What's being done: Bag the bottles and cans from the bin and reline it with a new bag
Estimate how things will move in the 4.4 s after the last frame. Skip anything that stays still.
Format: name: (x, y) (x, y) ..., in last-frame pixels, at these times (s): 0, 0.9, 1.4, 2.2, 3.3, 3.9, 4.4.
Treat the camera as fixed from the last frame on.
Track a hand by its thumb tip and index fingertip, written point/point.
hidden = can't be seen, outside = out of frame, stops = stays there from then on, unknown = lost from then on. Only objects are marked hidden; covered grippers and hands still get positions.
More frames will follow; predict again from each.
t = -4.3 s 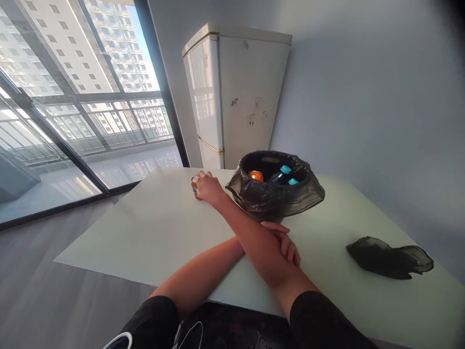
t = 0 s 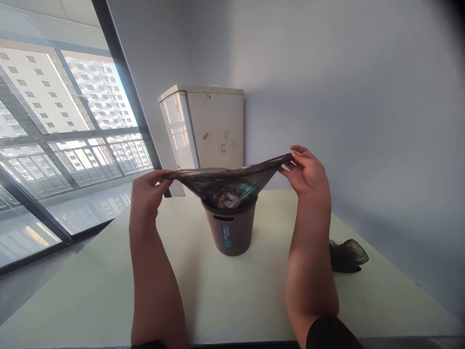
black trash bag with bottles and cans: (229, 186) (232, 189) (231, 191) (234, 204) (246, 209) (246, 208) (242, 211)
left hand: (173, 179)/(173, 172) (203, 208)/(205, 199) (208, 175)/(211, 174) (176, 162)/(185, 170) (235, 185)/(234, 185) (235, 182)/(231, 182) (231, 179)/(228, 173)
right hand: (290, 153)/(293, 149) (263, 195)/(256, 189) (254, 193)/(253, 187) (254, 159)/(254, 163) (229, 180)/(235, 177) (233, 180)/(232, 188) (224, 176)/(230, 175)

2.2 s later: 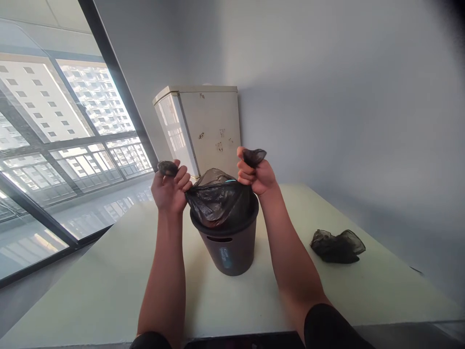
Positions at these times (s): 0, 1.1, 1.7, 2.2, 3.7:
left hand: (167, 163)/(177, 171) (225, 183)/(225, 183) (224, 180)/(222, 180) (222, 177)/(219, 171) (206, 182)/(205, 179)
right hand: (244, 155)/(245, 160) (220, 178)/(226, 174) (224, 178)/(224, 185) (214, 174)/(221, 173) (246, 174)/(257, 183)

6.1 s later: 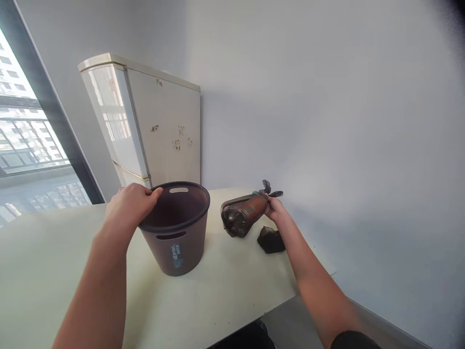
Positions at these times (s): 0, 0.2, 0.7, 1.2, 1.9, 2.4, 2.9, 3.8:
black trash bag with bottles and cans: (243, 213) (243, 215) (250, 229) (236, 231) stops
new empty black trash bag: (270, 240) (270, 240) (270, 240) (291, 271) (199, 191) (190, 212) (192, 210) (191, 196)
left hand: (161, 189)/(155, 205) (163, 189)/(157, 205) (165, 191)/(158, 205) (164, 192)/(159, 205) (172, 177)/(172, 185) (161, 171)/(160, 186) (164, 173)/(169, 185) (80, 172)/(86, 182)
right hand: (259, 191)/(261, 194) (262, 205)/(264, 206) (266, 221)/(265, 214) (282, 259)/(292, 261) (208, 153)/(204, 172) (225, 149)/(225, 175) (231, 153)/(233, 180) (245, 156)/(248, 134)

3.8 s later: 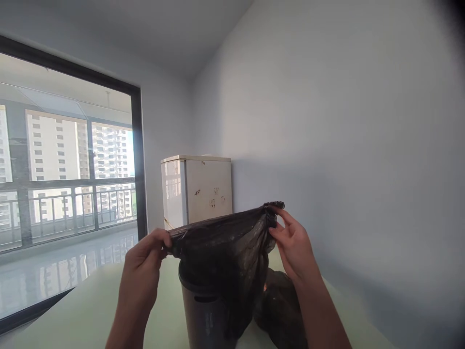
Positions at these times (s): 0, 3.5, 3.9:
new empty black trash bag: (227, 260) (187, 269) (204, 264)
left hand: (169, 240)/(170, 246) (157, 261)/(174, 251) (176, 268)/(186, 264)
right hand: (267, 225)/(269, 206) (206, 268)/(211, 272) (220, 243)/(224, 261)

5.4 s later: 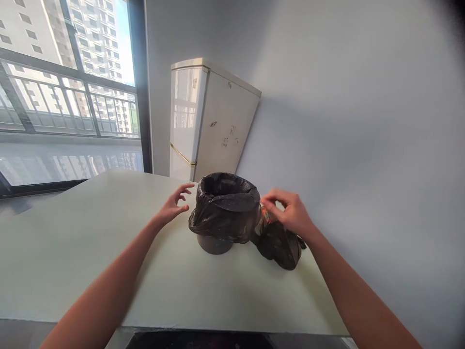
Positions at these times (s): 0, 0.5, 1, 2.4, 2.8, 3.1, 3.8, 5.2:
black trash bag with bottles and cans: (280, 242) (280, 242) (280, 242) hidden hidden hidden (201, 228) (216, 218)
dark purple plastic bin: (222, 219) (222, 219) (222, 219) (256, 222) (289, 227) (291, 224) (296, 219) (296, 219)
new empty black trash bag: (225, 206) (226, 207) (226, 208) (258, 210) (295, 217) stops
left hand: (191, 206)/(195, 187) (207, 225)/(208, 193) (207, 222)/(207, 193) (249, 233)/(244, 203) (282, 246)/(269, 201) (240, 221)/(235, 195) (205, 222)/(207, 203) (205, 213)/(202, 209)

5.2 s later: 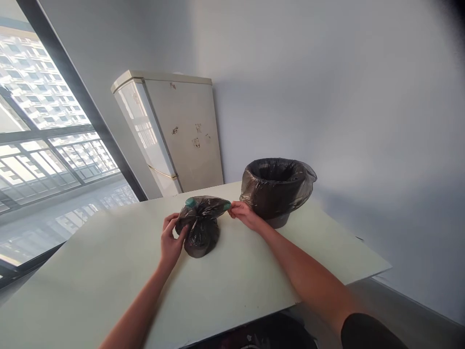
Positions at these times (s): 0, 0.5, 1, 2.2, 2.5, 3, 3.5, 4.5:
black trash bag with bottles and cans: (201, 225) (201, 232) (196, 226) (199, 237) (207, 240) (206, 241) (209, 247) (206, 244)
clear plastic bottle with teal cap and white label: hidden hidden hidden hidden (204, 223) (204, 223) (206, 230) (213, 218)
left hand: (188, 225)/(184, 221) (185, 228)/(187, 228) (166, 222)/(165, 224) (176, 220)/(178, 219) (183, 226)/(181, 224) (170, 224)/(179, 218) (183, 229)/(183, 236) (185, 235)/(185, 230)
right hand: (230, 211)/(230, 212) (209, 233)/(209, 219) (226, 206)/(227, 208) (210, 236)/(206, 238) (232, 207)/(228, 211) (218, 230)/(207, 234) (215, 249)/(197, 236) (210, 225)/(211, 211)

